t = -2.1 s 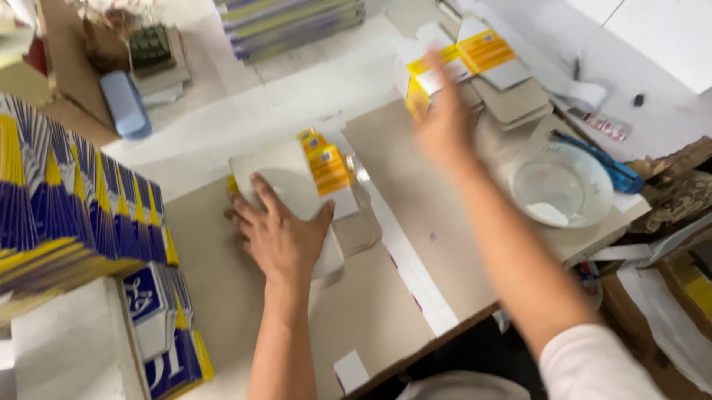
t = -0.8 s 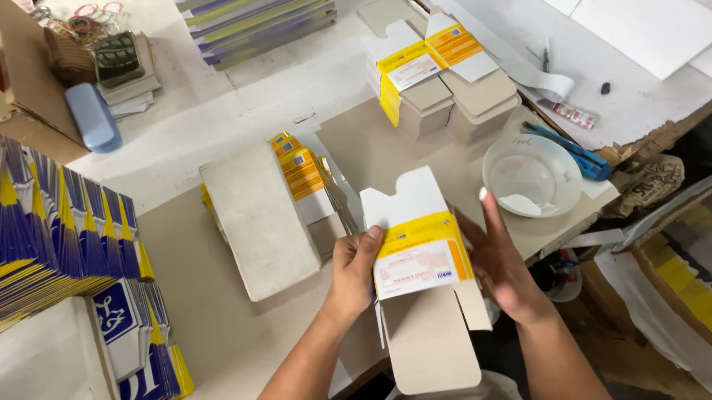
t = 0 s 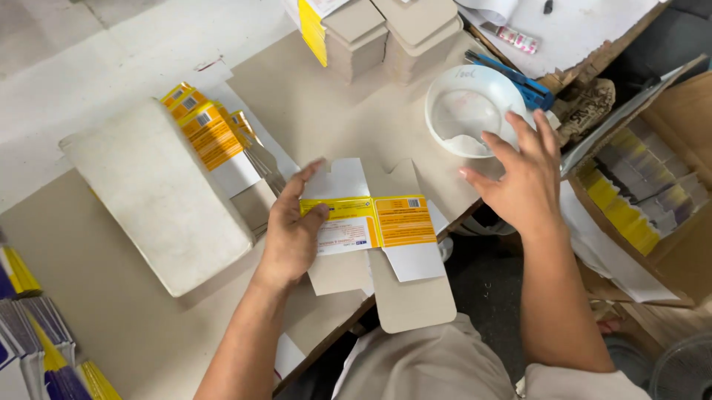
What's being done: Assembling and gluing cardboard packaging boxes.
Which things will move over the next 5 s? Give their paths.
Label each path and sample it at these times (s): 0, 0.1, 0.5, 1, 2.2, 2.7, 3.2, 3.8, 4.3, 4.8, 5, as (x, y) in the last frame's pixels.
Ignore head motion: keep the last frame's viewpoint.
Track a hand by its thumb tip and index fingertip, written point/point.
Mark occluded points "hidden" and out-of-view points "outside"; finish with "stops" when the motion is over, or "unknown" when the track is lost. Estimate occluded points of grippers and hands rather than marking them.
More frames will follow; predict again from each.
white rectangular weight block: (156, 197) (156, 197) (156, 197) (156, 197) (156, 197) (156, 197) (144, 201) (181, 211) (171, 197) stops
yellow and white carton blank: (373, 226) (375, 230) (374, 230) (373, 229) (362, 247) (354, 215) (206, 128) (216, 144) stops
yellow and white carton blank: (362, 9) (362, 9) (362, 9) (362, 9) (362, 9) (362, 9) (362, 9) (362, 9) outside (323, 204) (342, 221)
left hand: (325, 208)/(320, 169) (327, 208)/(336, 187) (322, 201)/(334, 189) (322, 202)/(331, 186) (310, 218)/(315, 165) (302, 194)/(298, 162) (191, 197)/(44, 177) (194, 181)/(79, 170) (268, 199)/(202, 168) (271, 186)/(286, 197) (293, 185)/(303, 215)
right hand: (465, 174)/(485, 139) (463, 172)/(482, 141) (450, 183)/(451, 153) (419, 191)/(408, 176) (390, 205)/(392, 166) (397, 173)/(419, 98) (236, 84)/outside (274, 56)/outside outside (397, 221)/(397, 152) (411, 195)/(398, 132)

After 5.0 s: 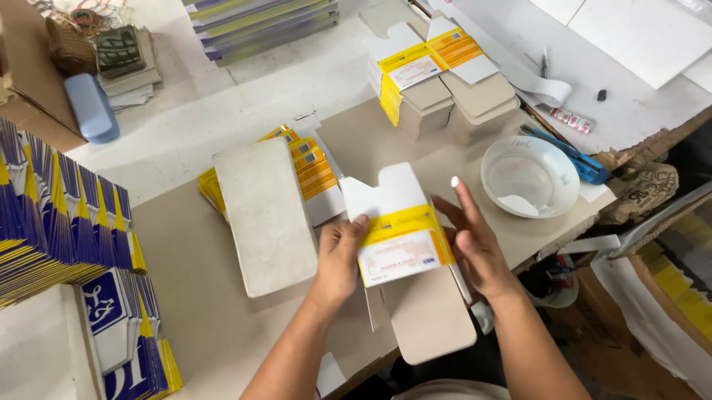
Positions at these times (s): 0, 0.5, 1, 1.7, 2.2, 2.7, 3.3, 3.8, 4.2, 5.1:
white rectangular weight block: (266, 216) (266, 216) (266, 216) (266, 216) (266, 216) (266, 216) (276, 200) (261, 219) stops
yellow and white carton blank: (403, 247) (424, 254) (423, 258) (429, 250) (412, 267) (418, 240) (324, 167) (314, 178) stops
yellow and white carton blank: (432, 60) (432, 60) (432, 60) (432, 60) (432, 60) (432, 60) (432, 60) (432, 61) (454, 63) (424, 251)
left hand: (358, 219)/(362, 246) (382, 236)/(381, 212) (377, 228)/(387, 218) (373, 231)/(371, 193) (369, 237)/(371, 197) (372, 219)/(369, 187) (309, 205)/(217, 160) (331, 203)/(279, 172) (361, 225)/(311, 181) (379, 232)/(380, 211)
right hand: (462, 235)/(455, 183) (469, 236)/(470, 207) (470, 241)/(462, 219) (461, 219)/(479, 179) (441, 235)/(445, 203) (457, 215)/(477, 166) (338, 150)/(369, 99) (457, 76)/(482, 9) (486, 95)/(546, 22) (490, 228)/(502, 191)

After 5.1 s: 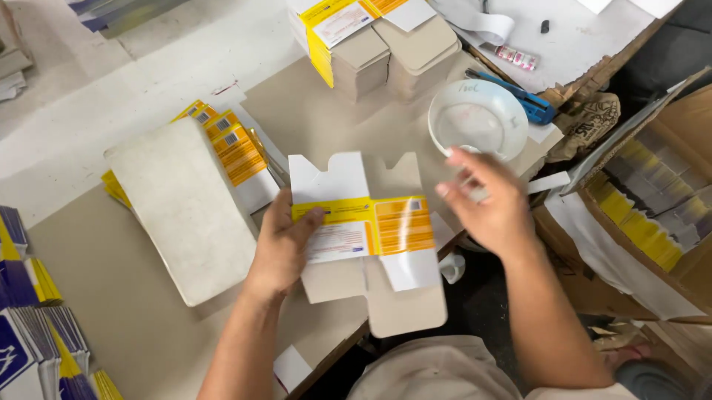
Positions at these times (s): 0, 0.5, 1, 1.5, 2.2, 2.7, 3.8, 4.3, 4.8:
yellow and white carton blank: (370, 228) (371, 238) (368, 235) (362, 236) (363, 232) (361, 241) (266, 143) (236, 153) (236, 153)
yellow and white carton blank: (362, 16) (362, 16) (362, 16) (362, 16) (362, 16) (362, 16) (362, 16) (362, 16) outside
left hand: (323, 210)/(322, 185) (317, 205)/(330, 198) (320, 208)/(331, 197) (317, 214)/(326, 180) (309, 209)/(314, 185) (313, 193)/(317, 177) (230, 202)/(96, 180) (237, 191)/(113, 164) (273, 201)/(196, 167)
right hand: (441, 190)/(449, 147) (460, 172)/(466, 142) (414, 204)/(403, 179) (376, 214)/(351, 186) (405, 202)/(396, 175) (401, 188)/(419, 141) (308, 113)/(316, 36) (273, 83)/(276, 16) outside

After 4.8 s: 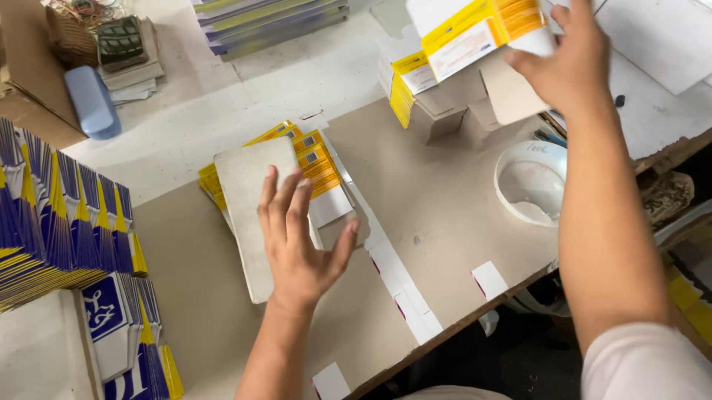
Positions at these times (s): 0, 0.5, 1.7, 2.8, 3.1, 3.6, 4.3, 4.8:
yellow and white carton blank: (495, 28) (418, 262) (434, 267) (424, 265) (426, 263) (425, 272) (407, 226) (304, 162)
left hand: (353, 219)/(305, 180) (365, 238)/(371, 269) (385, 234)/(395, 227) (372, 235)/(378, 217) (372, 232)/(379, 213) (383, 232)/(386, 203) (345, 203)/(312, 172) (295, 207)/(195, 166)
right hand: (507, 67)/(560, 6) (495, 271)/(471, 199) (484, 250)/(479, 224) (461, 243)/(452, 222) (473, 239)/(470, 217) (460, 237)/(476, 200) (449, 199)/(472, 148) (332, 143)/(355, 96)

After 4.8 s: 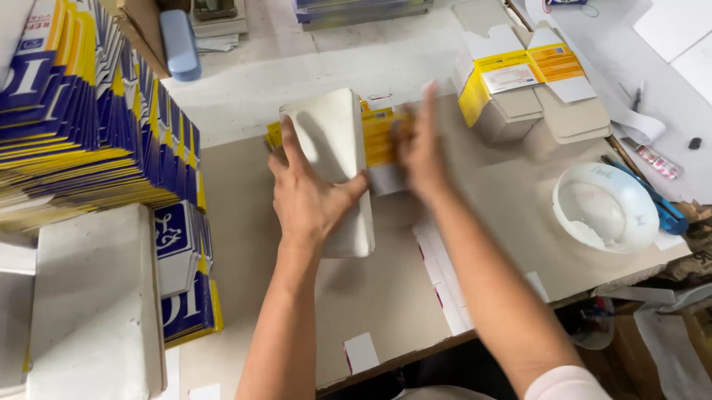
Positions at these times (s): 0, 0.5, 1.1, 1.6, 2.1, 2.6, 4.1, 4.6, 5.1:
yellow and white carton blank: (531, 69) (543, 69) (456, 214) (480, 266) (480, 257) (487, 253) (482, 231) (420, 132) (388, 157)
left hand: (363, 179)/(280, 120) (398, 178)/(345, 125) (416, 193)/(428, 200) (442, 217)/(445, 258) (441, 231)/(442, 197) (434, 220)/(445, 199) (429, 191)/(418, 163) (371, 183)/(300, 130) (376, 184)/(309, 135)
right hand: (403, 128)/(439, 85) (563, 94)/(618, 29) (503, 259)/(538, 209) (526, 258)/(526, 205) (522, 254)/(525, 221) (526, 246)/(523, 218) (519, 207)/(555, 164) (443, 117)/(489, 59) (539, 93)/(586, 25)

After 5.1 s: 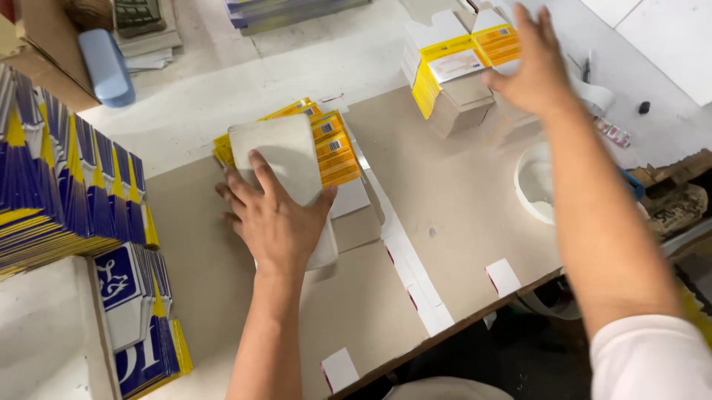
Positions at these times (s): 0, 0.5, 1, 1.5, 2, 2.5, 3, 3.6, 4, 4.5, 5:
yellow and white carton blank: (476, 56) (471, 140) (455, 274) (445, 264) (441, 263) (443, 261) (440, 262) (455, 262) (459, 254) (440, 270) (444, 234)
left hand: (330, 197)/(248, 156) (396, 223)/(350, 160) (420, 234)/(431, 262) (412, 233)/(406, 198) (400, 228)/(410, 223) (401, 227)/(410, 221) (393, 229)/(395, 205) (402, 228)/(406, 202) (400, 226)/(402, 193) (401, 232)/(414, 200) (391, 210)/(382, 173)
right hand: (483, 81)/(517, 9) (519, 164)/(592, 104) (510, 259)/(504, 203) (547, 229)/(571, 199) (546, 235)/(556, 209) (488, 242)/(482, 223) (467, 233)/(459, 211) (475, 241)/(467, 217) (482, 234)/(493, 201) (481, 236)/(493, 204) (488, 207)/(515, 162)

